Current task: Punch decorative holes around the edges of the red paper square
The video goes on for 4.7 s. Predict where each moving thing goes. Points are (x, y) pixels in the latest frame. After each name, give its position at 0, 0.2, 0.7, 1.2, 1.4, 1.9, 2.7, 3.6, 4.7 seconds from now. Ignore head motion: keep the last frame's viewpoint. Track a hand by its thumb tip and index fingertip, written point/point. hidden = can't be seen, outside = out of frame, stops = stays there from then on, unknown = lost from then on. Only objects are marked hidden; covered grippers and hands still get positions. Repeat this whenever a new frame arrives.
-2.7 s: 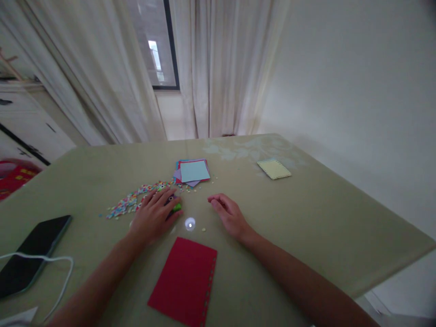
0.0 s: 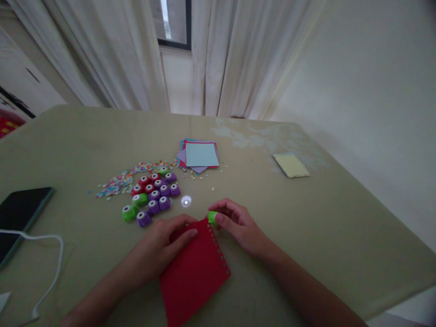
red paper square: (193, 268) (191, 268) (191, 268) (188, 266) (188, 260) (196, 241) (199, 233) (196, 226) (197, 226)
green craft punch: (213, 218) (214, 219) (214, 221) (213, 223) (215, 218) (225, 218) (225, 228) (224, 238) (224, 237)
left hand: (197, 230)/(201, 230) (197, 229)/(202, 226) (198, 231)/(205, 227) (196, 243)/(194, 229) (192, 253)/(206, 234) (200, 257)/(210, 228) (203, 248)/(208, 217) (204, 245)/(208, 213) (205, 245)/(209, 212)
right hand: (213, 215)/(209, 211) (210, 222)/(210, 212) (208, 227)/(207, 218) (212, 225)/(206, 221) (214, 219)/(210, 216) (224, 222)/(221, 217) (223, 230)/(223, 227) (223, 238)/(218, 234) (222, 237)/(227, 229)

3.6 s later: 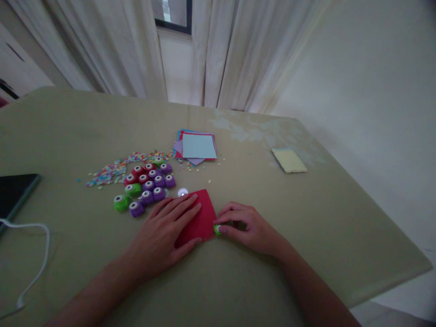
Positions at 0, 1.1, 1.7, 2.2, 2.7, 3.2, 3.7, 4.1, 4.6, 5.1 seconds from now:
red paper square: (190, 218) (192, 217) (191, 216) (191, 217) (191, 218) (195, 229) (190, 214) (191, 212) stops
green craft punch: (219, 230) (218, 229) (217, 230) (218, 230) (229, 183) (227, 171) stops
purple craft punch: (170, 181) (170, 181) (170, 181) (170, 181) (170, 181) (177, 181) (220, 205) (219, 208) (218, 214) (216, 214)
left hand: (198, 236)/(203, 205) (200, 236)/(205, 204) (201, 236)/(204, 205) (201, 235)/(204, 204) (201, 236)/(204, 206) (198, 247)/(209, 218) (196, 227)/(198, 200) (195, 226)/(198, 198) (194, 228)/(197, 196) (195, 229)/(199, 200)
right hand: (218, 230)/(212, 226) (216, 230)/(222, 222) (215, 234)/(226, 220) (215, 233)/(230, 219) (229, 179)/(236, 180) (170, 187)/(172, 180) (222, 207)/(219, 199) (221, 214)/(217, 206) (221, 218)/(216, 211) (218, 219)/(212, 211)

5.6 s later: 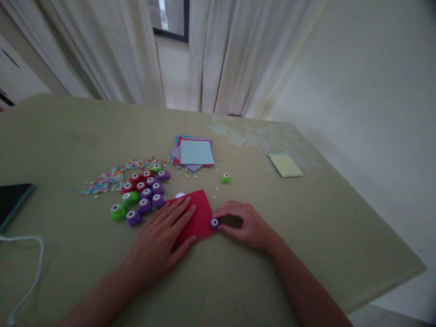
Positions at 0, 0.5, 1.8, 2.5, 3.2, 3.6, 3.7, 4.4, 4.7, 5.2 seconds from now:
purple craft punch: (215, 223) (215, 225) (215, 223) (221, 192) (230, 182) stops
purple craft punch: (158, 201) (158, 201) (158, 201) (158, 201) (218, 201) (219, 214) (219, 212) (218, 211) (217, 214) (213, 218)
right hand: (217, 227)/(210, 220) (217, 229)/(211, 221) (209, 227)/(224, 217) (200, 199)/(205, 197) (220, 204)/(217, 197) (221, 218)/(216, 209) (221, 219)/(216, 210) (219, 217)/(217, 209) (218, 220)/(215, 211) (216, 220)/(211, 212)

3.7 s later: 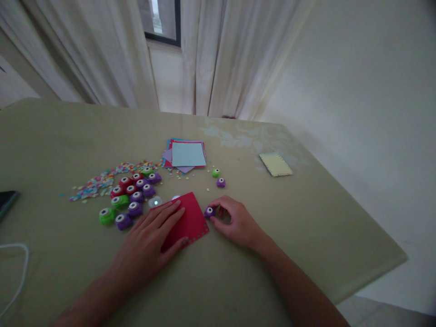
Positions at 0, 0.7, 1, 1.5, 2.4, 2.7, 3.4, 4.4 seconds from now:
red paper square: (181, 221) (179, 220) (180, 220) (182, 219) (181, 218) (180, 218) (179, 218) (182, 231)
purple craft punch: (209, 213) (209, 212) (208, 215) (203, 218) (204, 219) (201, 219) (202, 218) (217, 189)
purple craft punch: (149, 191) (149, 191) (149, 191) (149, 191) (149, 191) (149, 191) (149, 191) (181, 183)
left hand: (185, 237)/(185, 208) (184, 234)/(183, 208) (184, 234)/(183, 207) (183, 234)/(185, 207) (183, 234)/(185, 207) (184, 234)/(186, 207) (183, 234)/(186, 208) (189, 249)/(192, 214)
right hand: (212, 219)/(207, 210) (209, 218)/(208, 210) (209, 221)/(205, 211) (206, 221)/(201, 213) (203, 215)/(207, 207) (197, 219)/(210, 212) (195, 221)/(214, 214) (176, 189)/(173, 187)

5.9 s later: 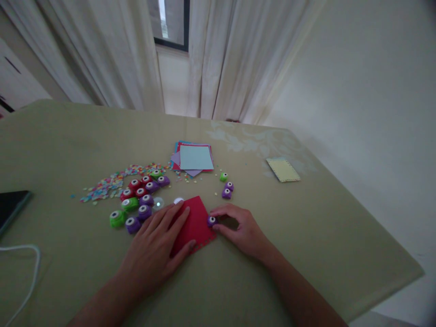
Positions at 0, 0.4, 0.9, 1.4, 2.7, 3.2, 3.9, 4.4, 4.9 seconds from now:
red paper square: (187, 225) (190, 225) (190, 225) (190, 225) (188, 225) (188, 224) (194, 238) (191, 244) (185, 236)
purple craft punch: (212, 222) (210, 221) (210, 222) (211, 222) (211, 221) (212, 220) (215, 193) stops
purple craft punch: (144, 212) (144, 212) (144, 212) (144, 212) (144, 212) (144, 212) (144, 212) (195, 200) (214, 212)
left hand: (191, 238)/(191, 208) (190, 240)/(192, 209) (191, 239)/(192, 209) (191, 239)/(192, 209) (191, 237)/(192, 209) (192, 237)/(192, 210) (193, 252)/(197, 227) (196, 262)/(205, 235) (191, 248)/(194, 223)
right hand: (213, 226)/(209, 216) (212, 224)/(206, 215) (213, 223)/(206, 217) (214, 221)/(211, 212) (206, 222)/(217, 215) (208, 219)/(217, 216) (154, 213)/(151, 207) (195, 203)/(188, 199) (212, 213)/(206, 206)

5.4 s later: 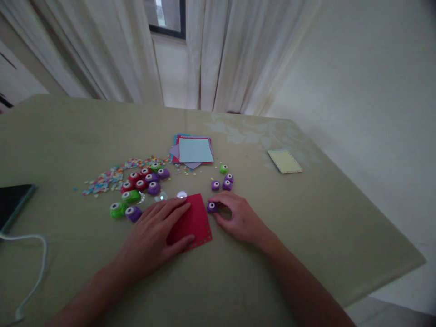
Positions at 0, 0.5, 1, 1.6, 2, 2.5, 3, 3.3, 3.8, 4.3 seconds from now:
right hand: (217, 214)/(207, 202) (216, 215)/(207, 204) (213, 216)/(206, 204) (213, 216)/(205, 205) (209, 215)/(203, 205) (209, 217)/(202, 209) (208, 216)/(203, 208) (208, 216)/(203, 209) (201, 212)/(211, 207) (199, 216)/(217, 207)

